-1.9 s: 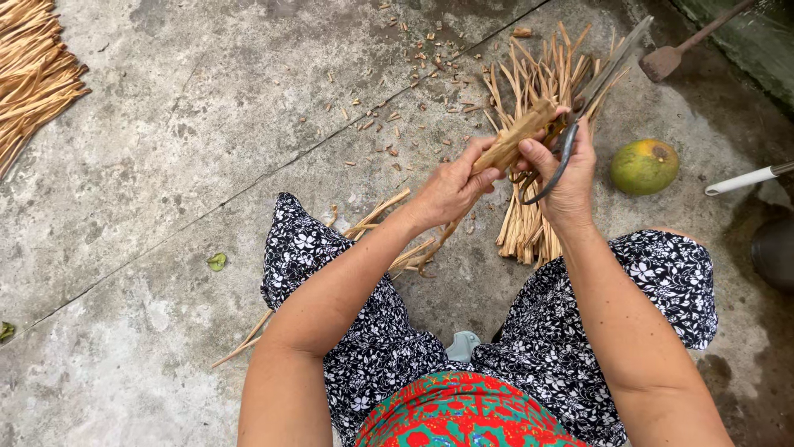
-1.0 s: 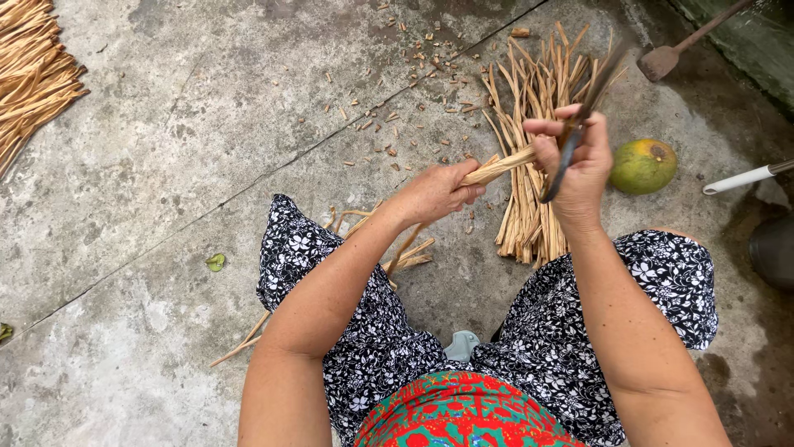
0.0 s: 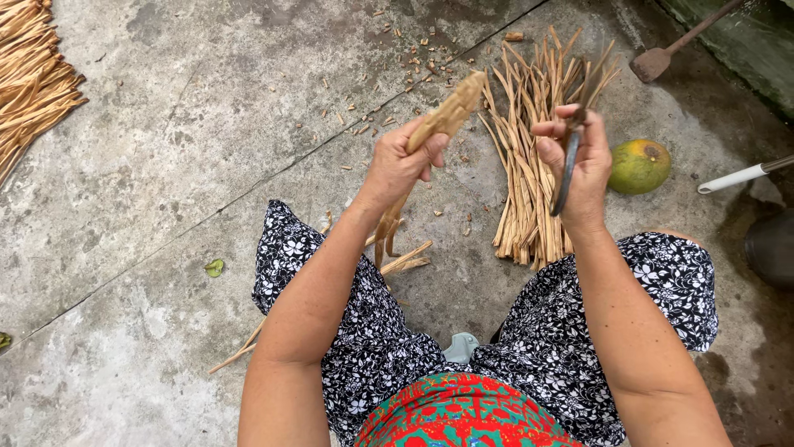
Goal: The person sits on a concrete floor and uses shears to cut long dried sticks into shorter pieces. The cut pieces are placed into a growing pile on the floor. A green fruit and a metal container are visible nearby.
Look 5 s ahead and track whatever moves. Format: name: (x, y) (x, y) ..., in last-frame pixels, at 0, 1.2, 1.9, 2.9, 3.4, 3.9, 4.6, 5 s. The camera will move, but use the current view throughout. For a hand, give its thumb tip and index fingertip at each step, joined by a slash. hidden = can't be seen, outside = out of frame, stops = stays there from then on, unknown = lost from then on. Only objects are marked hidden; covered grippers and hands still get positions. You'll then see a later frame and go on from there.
large metal shears: (578, 119) (543, 137) (511, 169) (503, 166) (534, 136) (541, 137) (509, 153) (496, 160)
bunch of dried stalks: (409, 151) (395, 149) (398, 168) (389, 175) (428, 188) (404, 177) (397, 165) (395, 170)
left hand: (443, 139)/(450, 121) (425, 132)/(425, 108) (437, 162)/(442, 149) (424, 154)/(436, 155) (469, 185)/(467, 186) (433, 141)/(420, 146) (432, 145)/(436, 133) (434, 154)/(438, 137)
right hand: (540, 136)/(558, 115) (514, 159)/(527, 132) (491, 195)/(497, 152) (481, 196)/(487, 170) (492, 164)/(510, 135) (502, 167)/(515, 136) (488, 176)/(493, 151) (478, 186)/(484, 168)

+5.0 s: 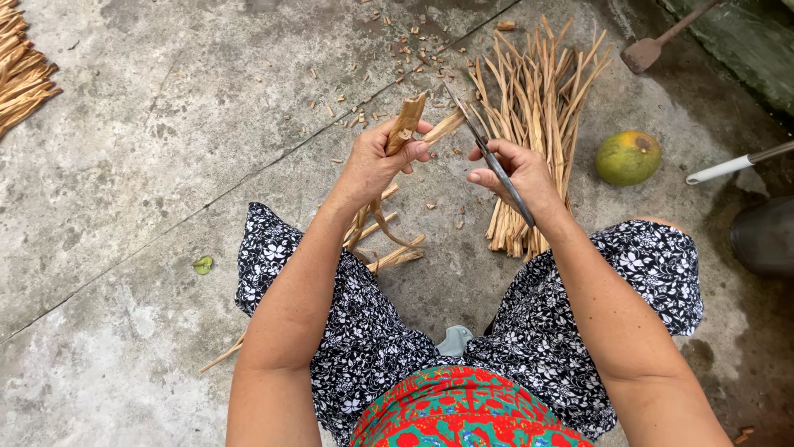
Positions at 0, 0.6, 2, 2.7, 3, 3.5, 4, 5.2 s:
large metal shears: (488, 151) (488, 155) (488, 134) (635, 94) (676, 87) (581, 114) (620, 100) (523, 126)
bunch of dried stalks: (385, 161) (395, 183) (436, 187) (469, 159) (489, 145) (477, 181) (487, 180) (222, 123)
left hand: (425, 145)/(428, 128) (444, 197)/(434, 169) (466, 187)/(465, 111) (460, 179)/(456, 169) (433, 193)/(433, 146) (473, 213)/(462, 195) (479, 209)/(471, 206) (180, 97)/(208, 107)
right hand: (469, 178)/(475, 160) (467, 181)/(476, 148) (451, 184)/(474, 137) (577, 115)/(605, 94) (609, 108)/(645, 86) (536, 137)/(560, 109) (567, 125)/(594, 98) (504, 144)/(507, 130)

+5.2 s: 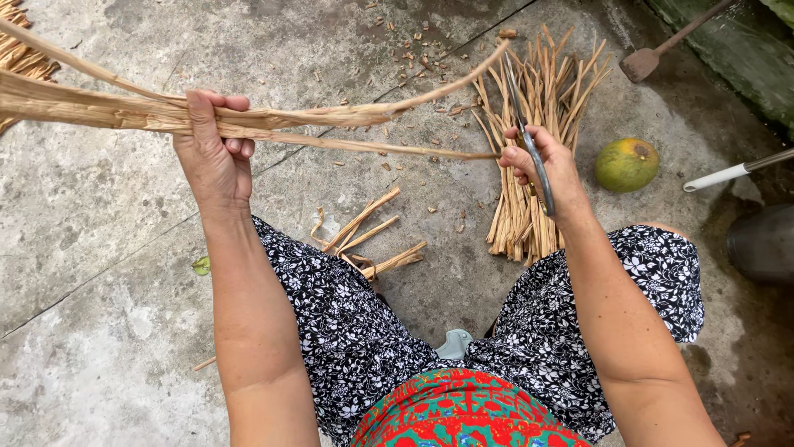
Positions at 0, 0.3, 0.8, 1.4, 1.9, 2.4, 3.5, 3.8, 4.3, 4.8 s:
large metal shears: (525, 132) (521, 129) (549, 123) (508, 138) (494, 125) (504, 122) (467, 156) (464, 148) (476, 148) (435, 194)
bunch of dried stalks: (230, 122) (227, 128) (184, 126) (167, 144) (168, 148) (163, 148) (235, 116) (237, 123) (211, 121) (391, 198)
left hand: (189, 95)/(216, 106) (200, 99)/(227, 113) (138, 109)/(172, 114) (112, 135)/(147, 137) (120, 135)/(152, 137) (110, 132)/(146, 136) (210, 92)/(238, 103) (211, 100)/(237, 111) (228, 102)/(239, 109) (401, 200)/(401, 199)
right hand: (506, 148)/(509, 135) (502, 145)/(505, 136) (531, 129)/(526, 130) (497, 145)/(490, 147) (488, 127)/(476, 134) (488, 124)/(481, 134) (448, 189)/(452, 161) (448, 176)/(452, 159) (450, 161)/(460, 147) (425, 220)/(443, 182)

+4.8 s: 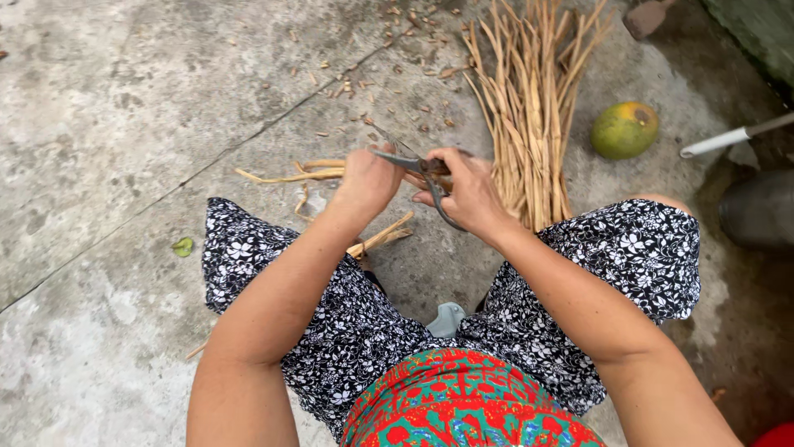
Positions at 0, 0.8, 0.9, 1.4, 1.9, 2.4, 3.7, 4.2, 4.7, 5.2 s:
large metal shears: (424, 168) (543, 154) (533, 163) (535, 174) (549, 176) (587, 145) (644, 104) (600, 113) (579, 125) (543, 138)
bunch of dried stalks: (378, 171) (528, 160) (528, 166) hidden hidden hidden hidden hidden hidden hidden
bunch of dried stalks: (333, 214) (333, 214) (333, 214) (333, 214) (327, 221) (340, 199) (491, 159) (484, 168) (432, 137) (414, 141)
left hand: (389, 174)/(390, 172) (385, 91)/(385, 61) (368, 103)/(366, 78) (319, 195)/(313, 180) (352, 223)/(338, 197) (366, 187)/(361, 176) (474, 169)/(489, 155) (483, 172)/(495, 165) (432, 148)/(438, 145) (414, 152)/(420, 149)
right hand: (414, 195)/(432, 154) (531, 162)/(553, 143) (519, 174)/(547, 151) (522, 185)/(541, 166) (528, 184)/(559, 172) (560, 145)/(590, 136) (566, 121)/(600, 104) (534, 131)/(570, 104) (542, 142)/(562, 107) (515, 169)/(526, 141)

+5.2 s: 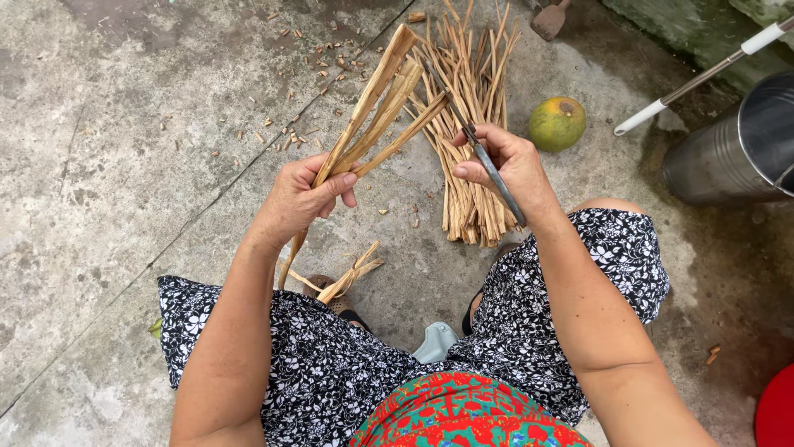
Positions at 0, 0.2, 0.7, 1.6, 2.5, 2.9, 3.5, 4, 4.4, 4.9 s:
large metal shears: (471, 137) (468, 135) (463, 137) (552, 103) (426, 161) (399, 147) (398, 155) (435, 124) (427, 129) (409, 188)
bunch of dried stalks: (335, 168) (327, 171) (333, 191) (449, 153) (102, 143) (167, 142) (148, 153) (132, 172) (118, 177) (252, 180)
left hand: (353, 177)/(359, 173) (345, 174)/(354, 171) (360, 197)/(366, 193) (444, 184)/(430, 178) (64, 138)/(88, 125) (139, 133)/(165, 127) (109, 150)/(134, 141) (80, 168)/(107, 161) (68, 172)/(94, 166) (259, 176)/(264, 169)
right hand: (453, 172)/(458, 143) (451, 168)/(455, 145) (448, 163)/(458, 134) (503, 91)/(525, 77) (407, 184)/(405, 166) (380, 173)/(386, 154) (379, 175)/(383, 167) (423, 128)/(417, 132) (411, 139)/(410, 148) (395, 205)/(411, 168)

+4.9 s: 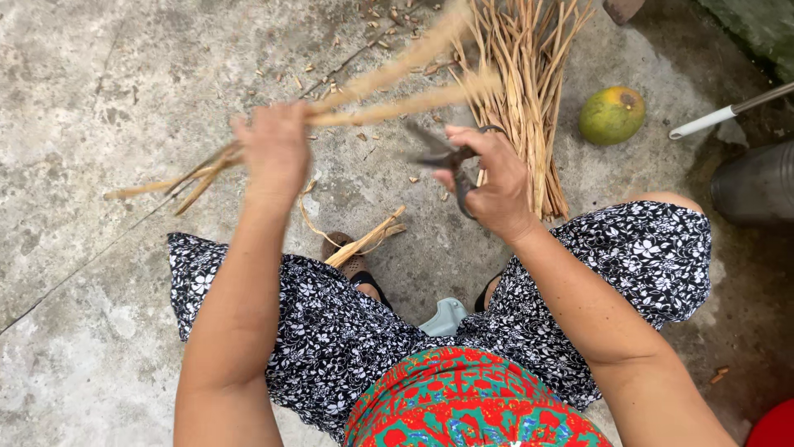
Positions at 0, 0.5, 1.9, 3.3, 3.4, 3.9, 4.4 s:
large metal shears: (454, 159) (429, 203) (530, 178) (510, 144) (470, 164) (431, 166) (480, 148)
bunch of dried stalks: (292, 124) (357, 170) (531, 187) hidden hidden hidden hidden
small bunch of dried stalks: (350, 250) (350, 250) (346, 280) (423, 144) (409, 137) (376, 131) (212, 106)
left hand: (297, 122)/(304, 115) (378, 183)/(385, 180) (383, 274)/(370, 250) (425, 116)/(434, 110) (406, 104)/(416, 97) (376, 88)/(382, 85) (195, 67)/(179, 46)
right hand: (437, 174)/(461, 138) (408, 228)/(429, 192) (514, 192)/(542, 171) (469, 171)/(487, 151) (441, 190)/(451, 176) (413, 199)/(425, 173) (465, 174)/(466, 157)

